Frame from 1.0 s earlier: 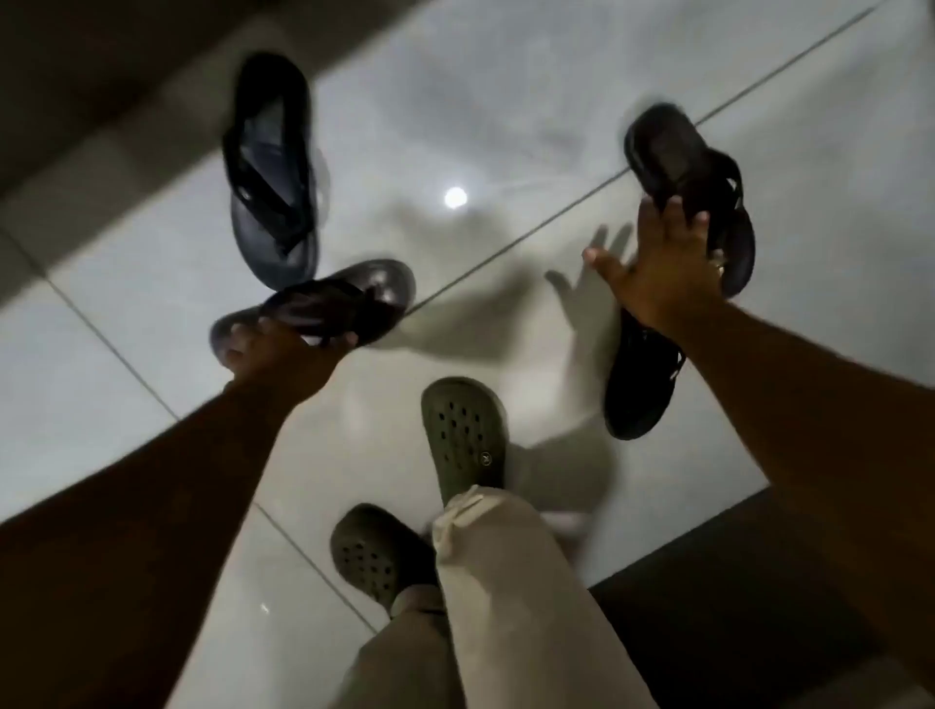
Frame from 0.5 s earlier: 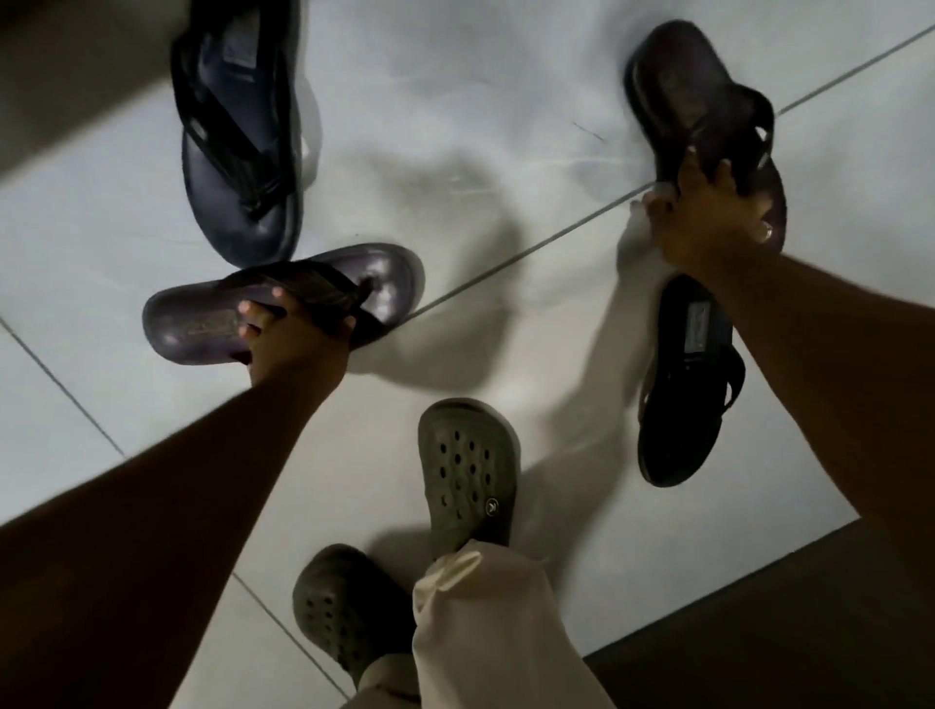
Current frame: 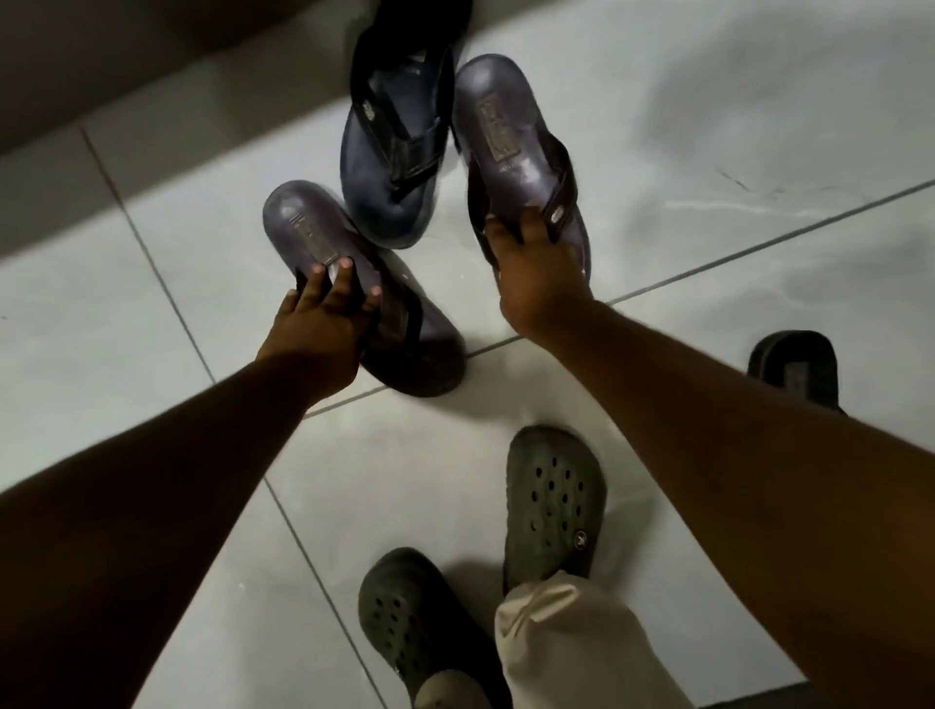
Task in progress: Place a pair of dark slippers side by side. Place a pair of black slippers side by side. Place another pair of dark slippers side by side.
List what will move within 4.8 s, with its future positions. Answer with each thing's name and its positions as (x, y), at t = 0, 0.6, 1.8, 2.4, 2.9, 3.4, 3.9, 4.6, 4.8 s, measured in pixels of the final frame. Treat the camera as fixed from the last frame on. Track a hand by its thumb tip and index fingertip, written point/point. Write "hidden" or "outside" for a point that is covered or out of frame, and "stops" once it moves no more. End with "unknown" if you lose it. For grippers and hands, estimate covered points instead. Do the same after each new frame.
dark brown flip-flop: (362, 289) (324, 336) (287, 248) (287, 248) (287, 248) (287, 248) (312, 346) (187, 349) (168, 369)
dark brown flip-flop: (523, 175) (432, 270) (351, 230) (351, 230) (351, 230) (351, 230) (351, 230) (268, 318) (253, 330)
black flip-flop: (400, 110) (400, 110) (365, 63) (602, 150) (603, 191) (590, 144) (591, 154) stops
black flip-flop: (796, 377) (796, 377) (796, 377) (820, 435) (792, 231) (715, 120) (707, 129) hidden hidden
left hand: (368, 343)/(375, 283) (329, 393)/(337, 357) (349, 138)/(356, 89) (642, 232)/(638, 188) (615, 291)/(644, 213) (627, 232)/(635, 138) (388, 378)/(321, 283) (250, 419)/(212, 339) (237, 429)/(198, 350)
right hand: (502, 277)/(494, 216) (414, 354)/(400, 298) (597, 334)/(637, 261) (731, 433)/(789, 412) (719, 246)/(765, 201) (680, 132)/(679, 118) (441, 322)/(423, 232) (272, 342)/(257, 283) (282, 359)/(257, 296)

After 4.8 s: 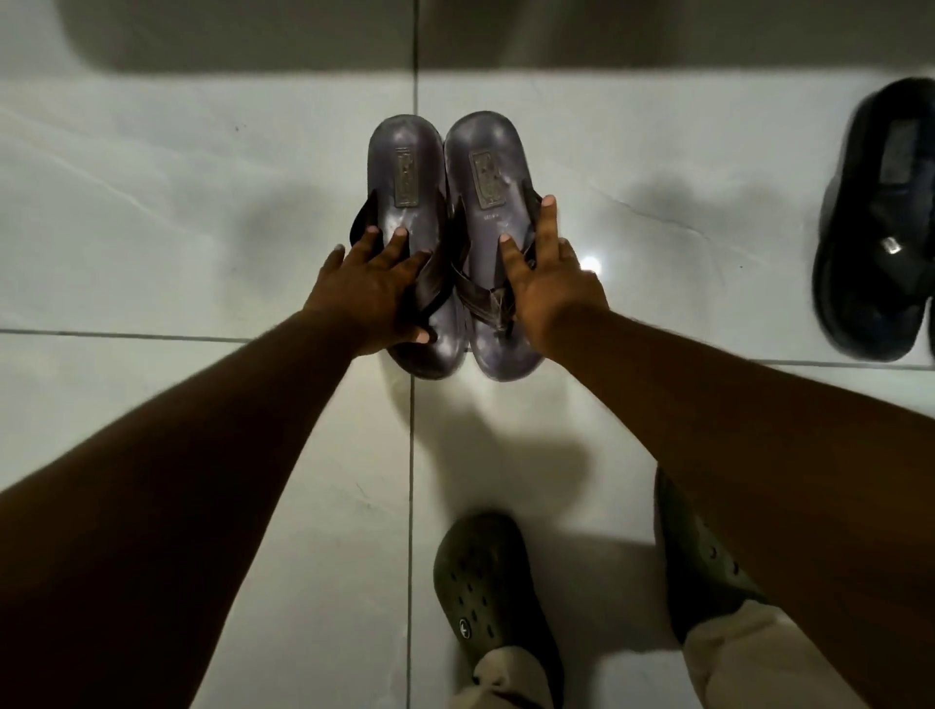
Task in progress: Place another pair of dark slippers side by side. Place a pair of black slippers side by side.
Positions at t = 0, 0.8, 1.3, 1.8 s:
dark brown flip-flop: (415, 246) hidden hidden (802, 373)
dark brown flip-flop: (497, 244) (639, 175) stops
black flip-flop: (881, 219) (881, 213) outside outside
left hand: (429, 333)/(423, 241) (875, 308)/outside outside outside
right hand: (508, 284)/(515, 214) outside outside outside

